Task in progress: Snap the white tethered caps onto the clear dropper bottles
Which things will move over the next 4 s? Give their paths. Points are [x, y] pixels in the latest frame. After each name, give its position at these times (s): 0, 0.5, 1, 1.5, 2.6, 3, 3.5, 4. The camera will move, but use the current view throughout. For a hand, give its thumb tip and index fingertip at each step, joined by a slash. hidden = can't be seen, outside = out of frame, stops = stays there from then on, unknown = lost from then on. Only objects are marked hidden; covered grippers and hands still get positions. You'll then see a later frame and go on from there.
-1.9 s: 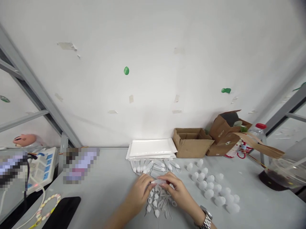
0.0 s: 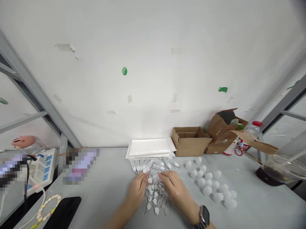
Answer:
clear dropper bottle: [157, 177] [157, 178] [171, 188] [208, 158] [196, 165] stops
clear dropper bottle: [166, 162] [166, 162] [166, 162] [166, 162] [167, 163] [169, 163] [164, 175] [167, 171]
white tethered cap: [169, 166] [169, 166] [169, 166] [169, 166] [172, 166] [173, 166] [158, 179] [161, 175]
left hand: [147, 173]/[150, 184] [149, 174]/[148, 185] [138, 169]/[138, 178] [147, 174]/[146, 177] [142, 172]/[137, 176] [142, 171]/[140, 176] [154, 183]/[151, 189] [153, 178]/[150, 189]
right hand: [167, 181]/[157, 175] [163, 181]/[158, 176] [181, 193]/[170, 186] [204, 156]/[205, 156] [168, 164]/[169, 165] [169, 165]/[169, 165] [160, 173]/[161, 178] [165, 169]/[166, 173]

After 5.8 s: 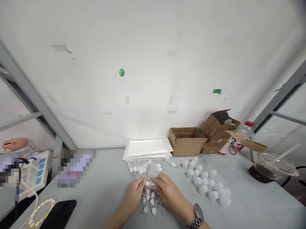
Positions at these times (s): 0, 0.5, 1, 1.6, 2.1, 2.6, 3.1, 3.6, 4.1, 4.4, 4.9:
clear dropper bottle: [153, 184] [154, 178] [158, 180] [159, 180] [194, 177] [209, 160] [205, 164] stops
clear dropper bottle: [169, 163] [169, 163] [169, 163] [169, 163] [169, 163] [169, 163] [169, 163] [170, 162] [163, 170] [161, 175] [162, 174]
white tethered cap: [174, 165] [174, 165] [174, 165] [174, 165] [174, 165] [174, 165] [174, 165] [166, 169] [157, 175] [155, 180] [157, 179]
left hand: [147, 176]/[145, 189] [145, 176]/[146, 179] [151, 179]/[148, 188] [152, 179]/[146, 194] [147, 177]/[141, 193] [144, 175]/[145, 176] [143, 174]/[145, 174] [144, 176]/[144, 162] [153, 187]/[153, 177] [150, 185]/[151, 191] [155, 183]/[151, 191]
right hand: [157, 186]/[149, 181] [161, 180]/[154, 174] [161, 182]/[154, 178] [164, 181]/[156, 179] [193, 177]/[188, 173] [207, 159]/[208, 160] [206, 157]/[206, 157] [171, 164]/[169, 166] [161, 168]/[163, 172] [158, 174]/[162, 177] [160, 170]/[164, 178]

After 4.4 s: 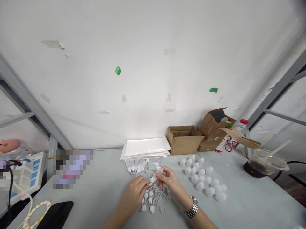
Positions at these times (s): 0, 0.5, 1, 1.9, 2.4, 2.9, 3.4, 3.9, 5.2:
clear dropper bottle: [159, 173] [159, 172] [164, 167] [163, 170] [158, 173] [156, 178] [154, 180] [153, 179] [170, 191]
white tethered cap: [153, 179] [155, 177] [160, 170] [158, 174] [153, 178] [150, 181] [147, 181] [144, 180] [156, 189]
left hand: [148, 183]/[149, 190] [153, 182]/[150, 189] [153, 183]/[151, 191] [153, 183]/[152, 195] [143, 173]/[144, 177] [149, 180]/[149, 188] [147, 178]/[147, 188] [146, 174]/[143, 186] [150, 187]/[156, 195]
right hand: [156, 172]/[160, 176] [158, 169]/[162, 177] [163, 164]/[166, 172] [160, 166]/[165, 174] [159, 170]/[158, 176] [156, 174]/[155, 180] [156, 176]/[154, 179] [154, 182]/[149, 176] [177, 189]/[170, 189]

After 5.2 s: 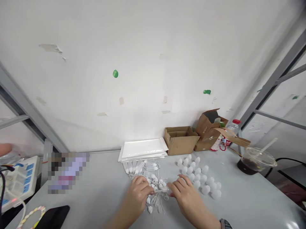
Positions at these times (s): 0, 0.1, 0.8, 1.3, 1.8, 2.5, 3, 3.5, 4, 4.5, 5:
clear dropper bottle: [167, 190] [172, 184] [215, 163] [212, 167] stops
clear dropper bottle: hidden hidden [141, 166] [140, 167] [137, 167] [152, 178] [153, 177] [155, 173] [153, 179] [148, 178] [152, 177]
white tethered cap: hidden hidden [137, 171] [136, 172] [133, 171] [147, 182] [148, 180] [150, 174] [148, 182] [144, 181] [141, 177]
left hand: [148, 188]/[153, 195] [144, 186]/[151, 192] [138, 175]/[137, 169] [137, 174]/[135, 172] [134, 171]/[134, 170] [144, 178]/[143, 188] [143, 178]/[142, 188] [138, 176]/[138, 186] [147, 184]/[149, 185] [144, 179]/[145, 187] [141, 174]/[142, 186]
right hand: [174, 188]/[168, 189] [180, 183]/[173, 182] [211, 162]/[214, 165] [225, 172]/[219, 163] [157, 167]/[152, 163] [153, 173]/[151, 177] [154, 170]/[152, 175] [157, 168]/[155, 172] [153, 172]/[153, 180] [152, 178]/[150, 179] [154, 179]/[153, 177]

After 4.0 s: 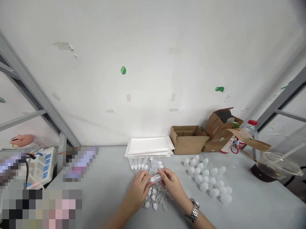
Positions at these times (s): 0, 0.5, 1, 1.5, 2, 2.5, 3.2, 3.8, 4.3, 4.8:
clear dropper bottle: [158, 177] [153, 176] [157, 175] [156, 178] [179, 180] [246, 187] [236, 188] stops
white tethered cap: [153, 179] [149, 178] [146, 174] [150, 179] [147, 176] hidden hidden hidden hidden hidden
clear dropper bottle: hidden hidden hidden hidden hidden hidden [144, 169] [155, 177] [160, 177] [154, 177]
white tethered cap: hidden hidden hidden hidden hidden hidden [140, 173] [149, 179] [155, 180] [158, 175]
left hand: [153, 182]/[154, 183] [150, 176]/[150, 185] [146, 171]/[147, 183] [149, 177]/[151, 185] [144, 175]/[146, 181] [142, 171]/[142, 171] [139, 173]/[139, 173] [149, 180]/[153, 173] [154, 184]/[154, 181] [153, 181]/[154, 177]
right hand: [159, 170]/[158, 178] [157, 176]/[155, 177] [160, 178]/[158, 175] [159, 179]/[155, 176] [183, 180]/[179, 182] [237, 185]/[244, 189] [242, 179]/[241, 169] [158, 173]/[156, 179] [162, 171]/[166, 181] [168, 165]/[167, 163]

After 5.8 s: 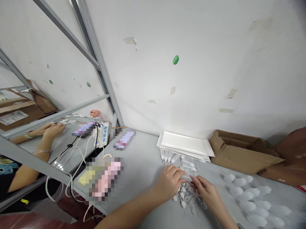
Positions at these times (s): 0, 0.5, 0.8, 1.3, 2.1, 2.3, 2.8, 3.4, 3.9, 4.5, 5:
clear dropper bottle: [188, 177] [189, 180] [192, 175] [190, 179] [186, 177] [180, 168] [195, 179] [239, 171] hidden hidden hidden
white tethered cap: [183, 177] [184, 179] [182, 173] [185, 178] [223, 172] [194, 170] [185, 178] hidden hidden hidden hidden
left hand: [185, 180]/[186, 174] [186, 182]/[186, 180] [178, 169]/[179, 181] [188, 184]/[188, 179] [184, 179]/[181, 180] [178, 169]/[177, 166] [185, 178]/[182, 170] [165, 159]/[160, 159] [164, 160]/[163, 162] [164, 158]/[163, 160] [164, 155]/[163, 158]
right hand: [192, 176]/[194, 188] [193, 178]/[192, 181] [198, 178]/[195, 176] [193, 179]/[188, 175] [219, 171]/[208, 172] [198, 174]/[193, 168] [203, 179]/[200, 179] [236, 168]/[234, 174] [232, 166]/[228, 166] [196, 176]/[192, 173] [197, 177]/[192, 173]

